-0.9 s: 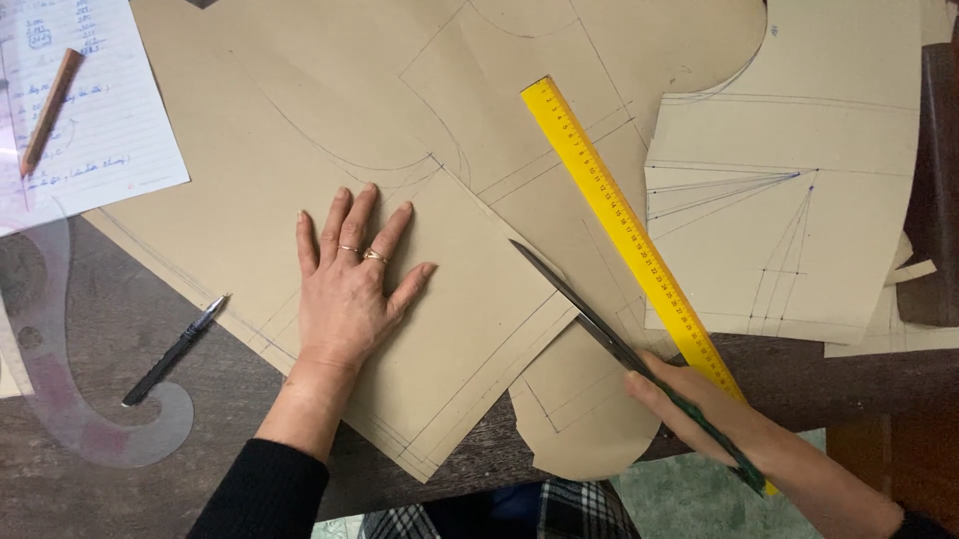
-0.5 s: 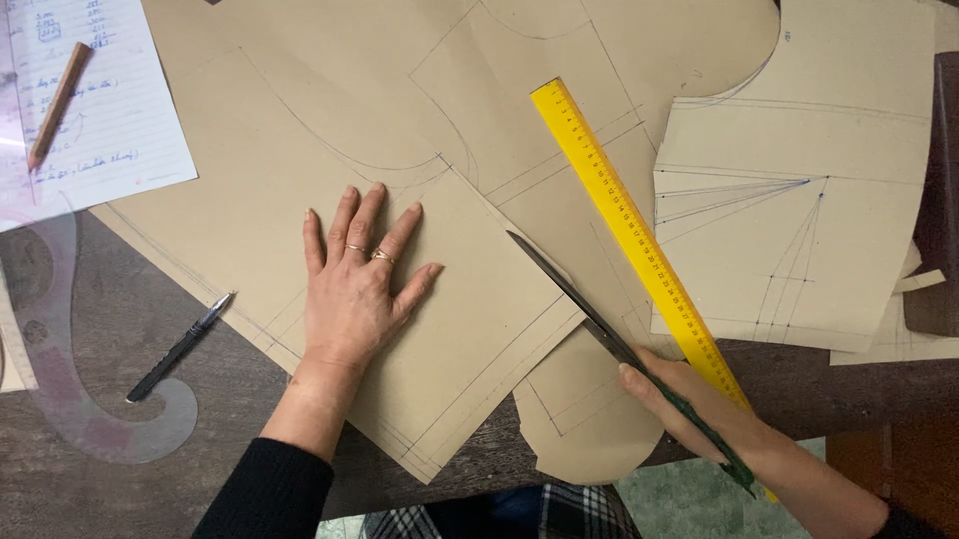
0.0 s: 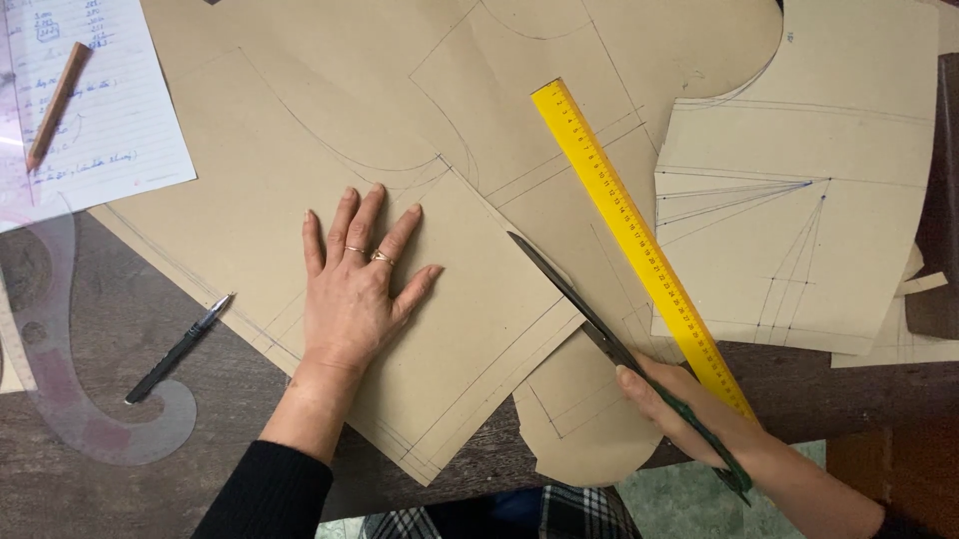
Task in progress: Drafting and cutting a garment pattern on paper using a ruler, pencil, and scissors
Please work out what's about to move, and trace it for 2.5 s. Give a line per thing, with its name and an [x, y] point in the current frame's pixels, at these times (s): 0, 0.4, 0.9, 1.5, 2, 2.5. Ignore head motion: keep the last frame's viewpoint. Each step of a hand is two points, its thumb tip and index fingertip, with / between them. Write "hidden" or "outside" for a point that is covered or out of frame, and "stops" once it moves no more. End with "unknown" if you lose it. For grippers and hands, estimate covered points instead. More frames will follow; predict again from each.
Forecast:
green-handled scissors: [628, 361] [629, 362] [609, 341] [605, 340] [590, 325] [583, 317]
right hand: [620, 373]/[625, 384] [617, 374]/[614, 387] [592, 356]/[613, 369] [594, 355]/[580, 335] [575, 333]/[590, 367] [564, 325]/[581, 352]

